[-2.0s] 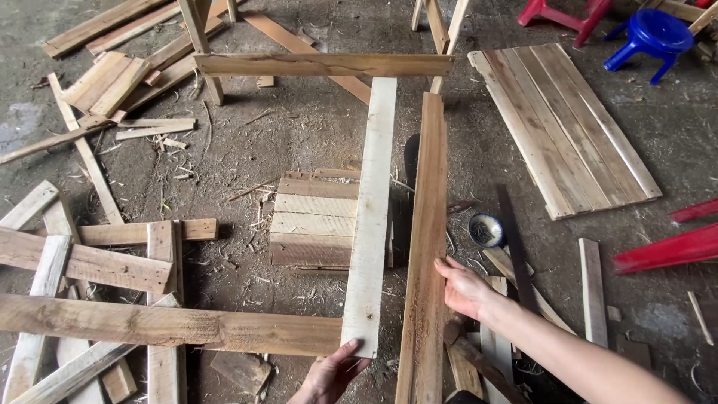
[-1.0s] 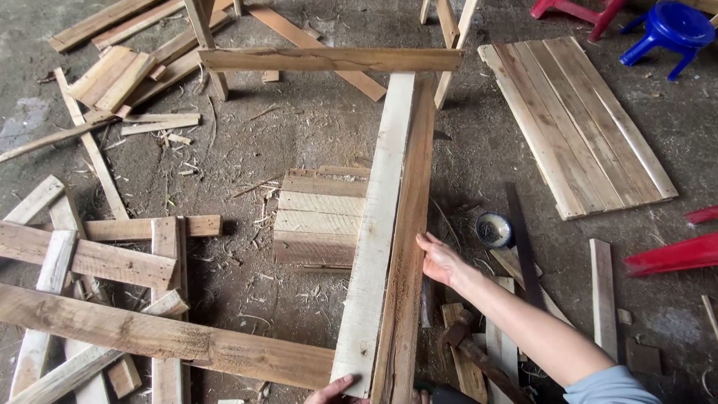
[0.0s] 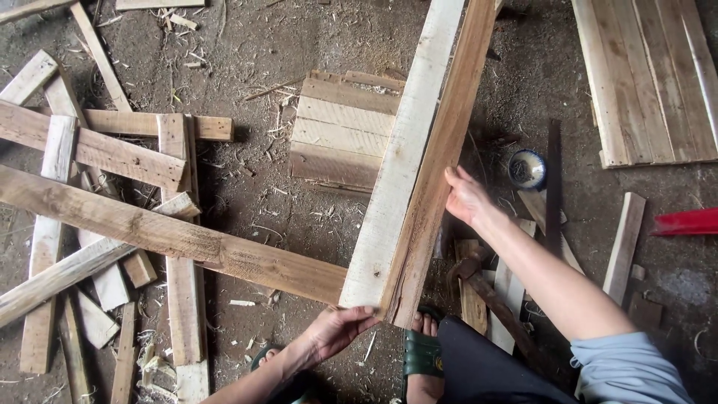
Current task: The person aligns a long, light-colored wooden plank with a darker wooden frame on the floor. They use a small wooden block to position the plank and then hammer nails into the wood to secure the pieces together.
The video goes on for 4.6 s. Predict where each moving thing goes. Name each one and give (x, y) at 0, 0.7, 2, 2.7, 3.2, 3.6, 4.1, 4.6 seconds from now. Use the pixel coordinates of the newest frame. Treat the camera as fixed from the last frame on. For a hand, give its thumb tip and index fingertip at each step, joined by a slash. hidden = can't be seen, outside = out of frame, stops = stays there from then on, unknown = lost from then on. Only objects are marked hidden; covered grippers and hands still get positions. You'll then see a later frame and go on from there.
wide dark knotted plank: (171, 237) (176, 237) (182, 235) (170, 242) (175, 243) (185, 241) (193, 240) (191, 239)
left hand: (365, 313)/(370, 309) (376, 315)/(374, 305) (370, 315)/(372, 311) (366, 304)/(376, 297) (366, 306)/(376, 302) (368, 301)/(372, 302) stops

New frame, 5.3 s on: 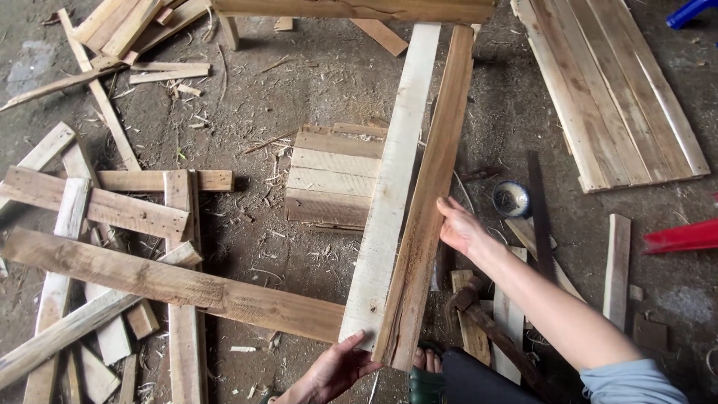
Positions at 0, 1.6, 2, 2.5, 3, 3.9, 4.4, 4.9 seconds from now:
reddish-brown plank with split end: (431, 193) (352, 213) (351, 210) (350, 197) (350, 182) (345, 199) stops
wide dark knotted plank: (179, 285) (167, 284) (163, 283) (168, 284) (168, 284) (168, 284) (168, 284) (175, 282)
left hand: (363, 335)/(376, 332) (317, 337)/(343, 347) (285, 338)/(299, 334) (316, 316)/(318, 308) (318, 281)/(325, 274) (302, 344)/(297, 334) (310, 334)/(313, 314) (282, 313)/(271, 314)
right hand: (438, 205)/(446, 195) (355, 213)/(370, 204) (352, 213)/(370, 204) (398, 217)/(387, 214) (383, 256)/(391, 248) (356, 332)/(349, 324) (361, 318)/(363, 320) (369, 308)/(358, 297)

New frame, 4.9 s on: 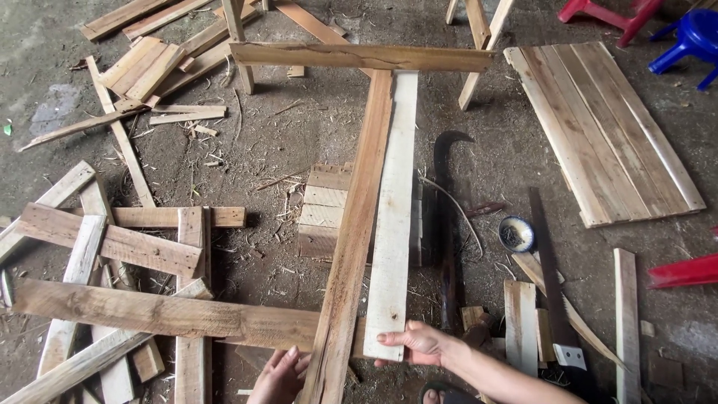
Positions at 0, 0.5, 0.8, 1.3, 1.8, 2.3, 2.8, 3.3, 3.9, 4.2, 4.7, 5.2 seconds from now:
long light-colored plank: (395, 211) (393, 178) (388, 170) (391, 171) (396, 163) (396, 163) (400, 164) (399, 162) (401, 143) (387, 140) (370, 133) (372, 132)
reddish-brown plank with split end: (355, 233) (359, 212) (356, 204) (356, 201) (356, 201) (358, 201) (263, 143) (235, 135) stops
wide dark knotted plank: (188, 318) (209, 286) (213, 279) (195, 254) (213, 222) (218, 223) (218, 223) (225, 218) (207, 215) (202, 223) (201, 237) (201, 239)
left hand: (294, 350)/(280, 351) (340, 317)/(335, 300) (337, 296)/(329, 288) (246, 260)/(236, 256) (251, 233)/(248, 242) (354, 258)/(351, 252) (198, 214)/(180, 184) (386, 269)/(383, 238) (382, 271)/(380, 243) (384, 260)/(380, 234) (383, 249)/(378, 230) (382, 250)/(378, 231)
right hand: (382, 344)/(370, 333) (392, 279)/(384, 278) (392, 263)/(380, 259) (382, 261)/(385, 255) (379, 245)/(374, 242) (384, 244)/(381, 242) (385, 250)/(370, 248) (380, 246)/(374, 243) (405, 181)/(424, 170) (396, 167)/(418, 158) (358, 177)/(390, 151) (381, 206)/(370, 196)

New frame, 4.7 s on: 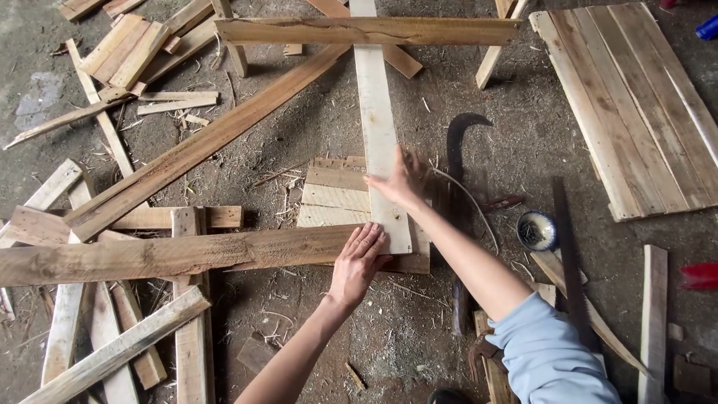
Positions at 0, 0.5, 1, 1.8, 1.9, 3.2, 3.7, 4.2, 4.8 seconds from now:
long light-colored plank: (377, 126) (379, 126) (379, 124) (381, 108) (380, 111) (378, 110) (379, 113) (382, 116) (381, 119)
left hand: (392, 256)/(386, 236) (391, 257)/(386, 237) (389, 257)/(384, 239) (378, 254)/(359, 217) (380, 258)/(359, 219) (389, 164)/(367, 171) (415, 164)/(366, 149) (415, 166)/(369, 149) (408, 170)/(365, 150)
right hand: (363, 177)/(399, 145) (389, 209)/(378, 197) (398, 255)/(386, 224) stops

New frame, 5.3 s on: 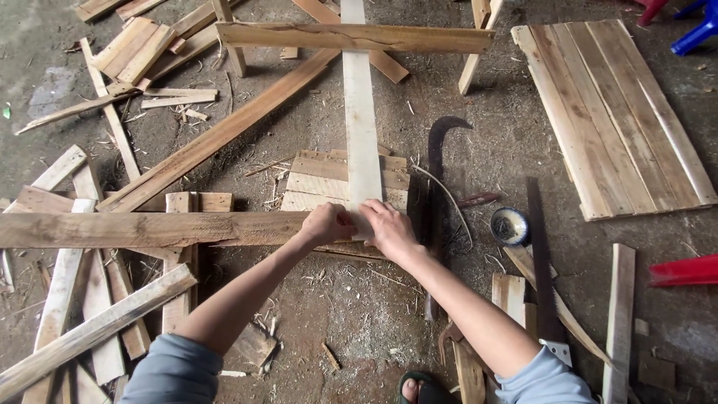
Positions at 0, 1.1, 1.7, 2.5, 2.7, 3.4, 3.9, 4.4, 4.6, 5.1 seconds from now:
wide dark knotted plank: (177, 229) (218, 235) (223, 233) (221, 231) (218, 231) (213, 233) (191, 231) (172, 231) (167, 230) (164, 231)
left hand: (359, 235)/(353, 226) (355, 243)/(341, 234) (356, 241)/(344, 232) (355, 241)/(343, 232) (355, 244)/(344, 233) (354, 241)/(344, 234) (357, 243)/(345, 230) (361, 240)/(361, 213) (365, 230)/(364, 228) (364, 219)/(364, 218)
right hand: (371, 245)/(362, 215) (502, 229)/(502, 227) (517, 225)/(511, 224) (515, 224)/(512, 223) (510, 227)/(503, 230) (508, 219)/(508, 216) (395, 220)/(392, 217) (363, 223)/(359, 220) (370, 230)/(363, 221) (365, 226)/(363, 222)

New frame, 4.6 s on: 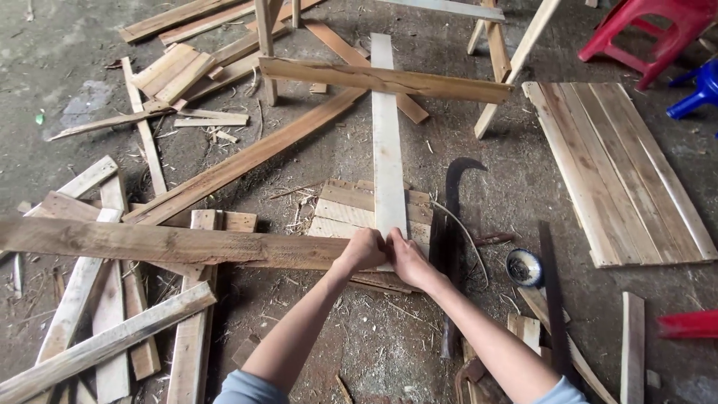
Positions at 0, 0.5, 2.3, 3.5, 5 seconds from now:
left hand: (387, 260)/(385, 257) (386, 248)/(386, 247) (380, 248)/(376, 245) (381, 236)/(385, 235) (376, 251)/(382, 256)
right hand: (396, 259)/(390, 251) (392, 255)/(390, 251) outside/(227, 382) (391, 273)/(394, 245) (420, 257)/(393, 252)

